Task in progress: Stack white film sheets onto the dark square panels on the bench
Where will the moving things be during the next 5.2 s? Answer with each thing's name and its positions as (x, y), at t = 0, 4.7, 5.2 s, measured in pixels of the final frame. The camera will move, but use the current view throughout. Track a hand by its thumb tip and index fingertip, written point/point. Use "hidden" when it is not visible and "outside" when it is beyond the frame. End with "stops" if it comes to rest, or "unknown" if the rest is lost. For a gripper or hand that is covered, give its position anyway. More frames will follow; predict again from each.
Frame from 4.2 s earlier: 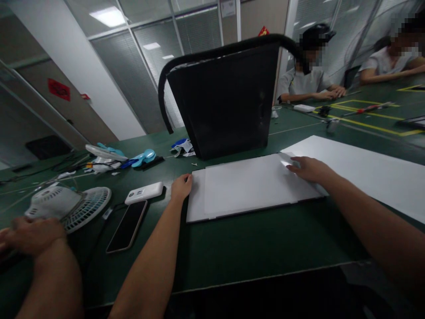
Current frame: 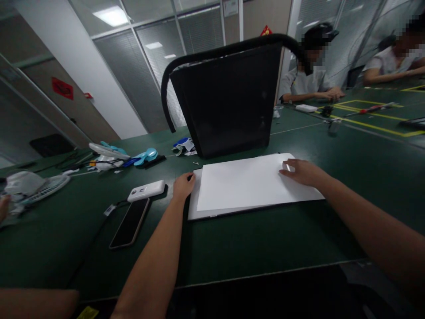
dark rectangular panel: (251, 189) hidden (384, 206)
left hand: (196, 178)/(192, 174) (254, 191)/(254, 203) (343, 193)/(332, 187)

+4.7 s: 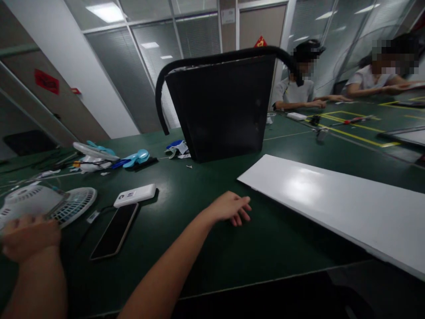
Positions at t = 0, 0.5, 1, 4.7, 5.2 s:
dark rectangular panel: hidden (371, 215) (373, 212) (247, 197) (247, 197)
opaque white film sheet: hidden (373, 209) (381, 198) (312, 164) hidden
left hand: (247, 197)/(247, 209) (331, 201)/(321, 194) (340, 203)/(328, 197) (201, 237)/(200, 216) (199, 248)/(202, 227)

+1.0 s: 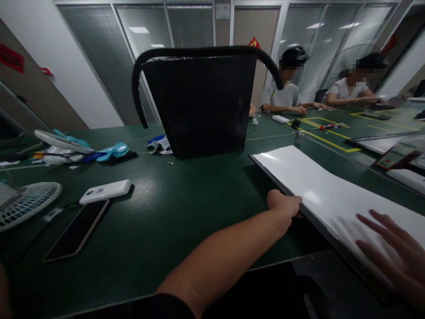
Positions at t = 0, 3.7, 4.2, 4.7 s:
dark rectangular panel: (325, 209) (219, 196) stops
opaque white film sheet: (332, 197) (280, 165) hidden hidden
left hand: (303, 201)/(294, 196) (172, 235)/(173, 214) (169, 246)/(174, 225) (163, 241)/(141, 215)

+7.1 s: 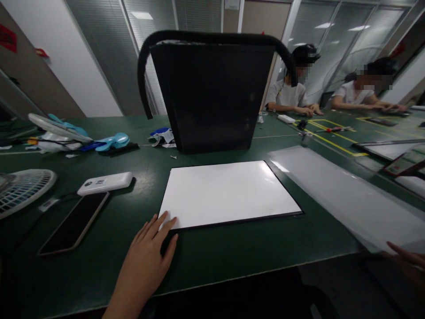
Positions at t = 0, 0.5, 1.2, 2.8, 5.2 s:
translucent film sheet: hidden (265, 193) (230, 193) (229, 192) (220, 195)
left hand: (173, 236)/(176, 221) (171, 235)/(170, 212) (173, 235)/(177, 219) (174, 235)/(177, 219) (173, 235)/(173, 213)

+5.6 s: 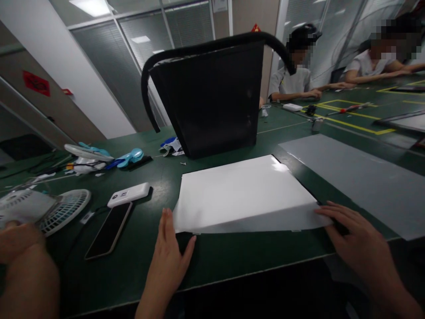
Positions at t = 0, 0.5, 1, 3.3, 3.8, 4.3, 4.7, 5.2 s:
translucent film sheet: (240, 197) (239, 194) (237, 192) (217, 198) hidden hidden hidden hidden
translucent film sheet: (359, 175) (359, 175) (359, 175) (258, 191) (225, 235) (237, 217) (239, 196) (239, 194)
left hand: (189, 234)/(171, 211) (189, 235)/(186, 218) (192, 236)/(188, 216) (189, 235)/(181, 216) (187, 236)/(181, 222) (188, 235)/(178, 216) (188, 234)/(186, 216) (189, 234)/(181, 219)
right hand: (327, 221)/(316, 213) (315, 223)/(313, 203) (318, 224)/(310, 205) (330, 234)/(311, 227) (318, 223)/(308, 210) (320, 221)/(309, 215) (309, 222)/(300, 211) (305, 223)/(298, 208)

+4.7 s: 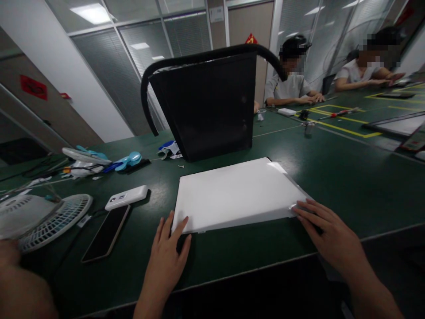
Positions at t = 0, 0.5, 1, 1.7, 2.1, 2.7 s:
left hand: (186, 235)/(184, 218) (187, 235)/(179, 220) (187, 235)/(184, 221) (187, 236)/(185, 221) (184, 234)/(175, 220) (176, 235)/(174, 221)
right hand: (302, 220)/(293, 211) (297, 221)/(291, 208) (295, 222)/(292, 204) (295, 222)/(290, 204) (297, 220)/(299, 199) (311, 217)/(308, 199)

